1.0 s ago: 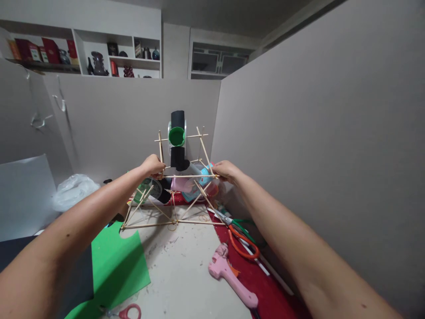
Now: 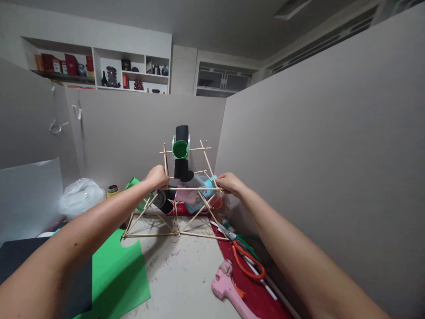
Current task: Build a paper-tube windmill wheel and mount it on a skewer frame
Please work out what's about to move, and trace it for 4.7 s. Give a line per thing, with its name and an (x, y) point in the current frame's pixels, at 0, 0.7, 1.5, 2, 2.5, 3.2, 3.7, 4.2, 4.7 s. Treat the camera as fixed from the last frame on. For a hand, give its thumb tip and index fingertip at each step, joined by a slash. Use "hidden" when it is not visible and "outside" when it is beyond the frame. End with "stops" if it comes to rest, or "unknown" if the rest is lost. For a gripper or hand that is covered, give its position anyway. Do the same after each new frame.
green and black paper-tube wheel: (181, 152) (181, 152) (175, 155) (176, 155) (172, 160) (170, 160) (170, 160) (171, 159) (182, 143)
left hand: (167, 182)/(167, 180) (166, 182)/(168, 178) (166, 173)/(167, 173) (157, 169)/(159, 167) (142, 214)/(146, 210) (166, 196)/(168, 198) (175, 190)/(173, 192) (176, 191)/(172, 183) (172, 181)/(172, 171)
right hand: (209, 181)/(211, 181) (209, 182)/(211, 182) (211, 181)/(213, 181) (214, 177)/(218, 179) (227, 181)/(229, 186) (211, 174)/(214, 168) (204, 176)/(208, 175) (207, 172)/(209, 170) (209, 166)/(212, 165)

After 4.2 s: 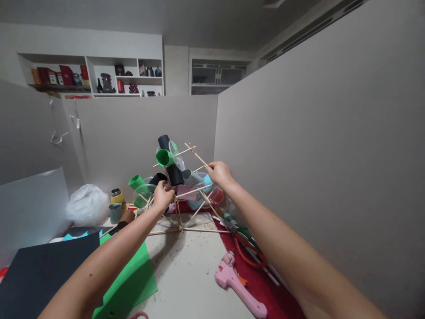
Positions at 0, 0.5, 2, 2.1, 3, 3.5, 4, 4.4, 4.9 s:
wooden skewer frame: (191, 188) (191, 181) (180, 182) stops
green and black paper-tube wheel: (169, 159) (178, 144) (171, 145) (171, 145) (173, 146) (171, 146) (164, 146) stops
left hand: (175, 191)/(171, 183) (171, 181)/(170, 171) (158, 180)/(158, 169) (158, 180)/(159, 169) (155, 181)/(157, 171) (154, 182)/(157, 172) (156, 179)/(156, 172) (156, 179)/(156, 172) (151, 181)/(148, 166)
right hand: (204, 170)/(206, 167) (206, 164)/(209, 162) (194, 164)/(197, 162) (194, 165)/(197, 164) (195, 167)/(197, 166) (194, 170)/(197, 170) (193, 171)/(196, 170) (194, 171)/(197, 170) (201, 172)/(202, 169)

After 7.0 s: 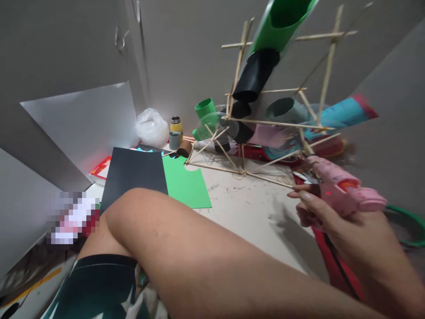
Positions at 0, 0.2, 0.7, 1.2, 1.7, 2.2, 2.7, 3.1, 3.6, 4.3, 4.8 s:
pink glue gun: (342, 189) (327, 196) (370, 204) outside outside (392, 243) (337, 226) (311, 217) (321, 230) (311, 223) (316, 228)
right hand: (292, 189)/(293, 177) (282, 198)/(283, 189) unknown

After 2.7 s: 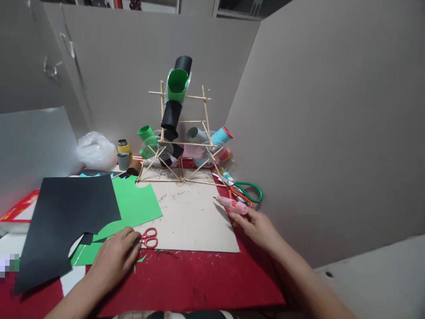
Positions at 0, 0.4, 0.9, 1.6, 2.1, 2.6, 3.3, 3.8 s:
green and black paper-tube wheel: (177, 91) (177, 91) (177, 91) (177, 91) (177, 91) (177, 91) (188, 94) (192, 100)
left hand: (138, 244)/(142, 244) (139, 245)/(142, 248) (140, 247)/(142, 250) (139, 247)/(140, 253) (137, 251)/(143, 249) (165, 122)/(147, 101) (187, 114)/(183, 91) (188, 118)/(185, 94)
right hand: (231, 213)/(230, 216) (229, 212)/(227, 206) (241, 225)/(239, 217) (232, 219)/(240, 226) (237, 218)/(240, 222) (215, 125)/(216, 123) (201, 113)/(203, 110) unknown

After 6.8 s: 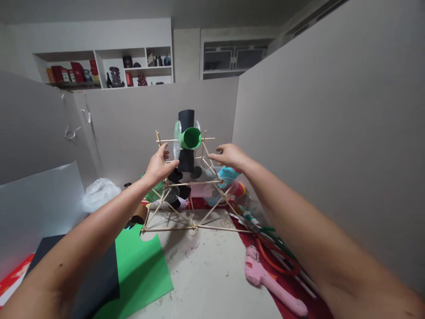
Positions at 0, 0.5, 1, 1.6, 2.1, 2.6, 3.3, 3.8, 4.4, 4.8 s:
small red scissors: hidden outside outside outside outside (191, 299) (187, 311) (199, 276) (192, 303) (190, 308)
black paper sheet: (76, 275) (76, 275) (62, 299) (73, 281) (89, 254) (108, 266) stops
left hand: (177, 162)/(168, 143) (112, 228)/(114, 195) (19, 308)/(14, 274) (28, 308)/(36, 267) (50, 275)/(40, 250) outside outside outside outside unknown

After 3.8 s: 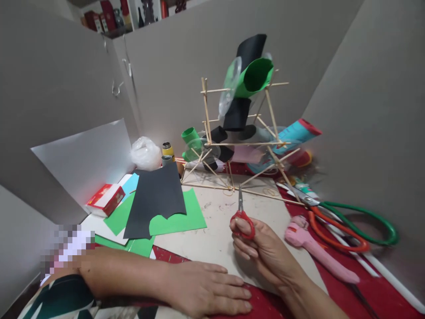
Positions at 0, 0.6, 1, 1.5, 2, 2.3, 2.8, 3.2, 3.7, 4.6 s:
small red scissors: (242, 218) (233, 234) (230, 235) (222, 233) (220, 235) stops
black paper sheet: (156, 198) (156, 198) (156, 198) (155, 196) (160, 195) (149, 182) (121, 144) (128, 152) (125, 153) (125, 153)
short gray paper tube: (167, 165) (167, 165) (167, 165) (167, 165) (167, 165) (167, 165) (167, 165) (167, 165) (166, 163) (131, 177)
left hand: outside/(251, 308) outside/(195, 290) outside (140, 196)/(133, 189) (145, 196)/(140, 188) (132, 175)/(132, 176) (105, 142)/(107, 141) (116, 152)/(110, 140) (163, 165)/(166, 160) (170, 159)/(168, 155)
right hand: (235, 220)/(232, 229) (227, 241)/(227, 252) (225, 247)/(226, 256) (215, 240)/(222, 250) (213, 240)/(218, 252) (213, 239)/(218, 253) (213, 238)/(216, 253) (213, 238)/(216, 255) (211, 239)/(214, 254) (209, 235)/(216, 251)

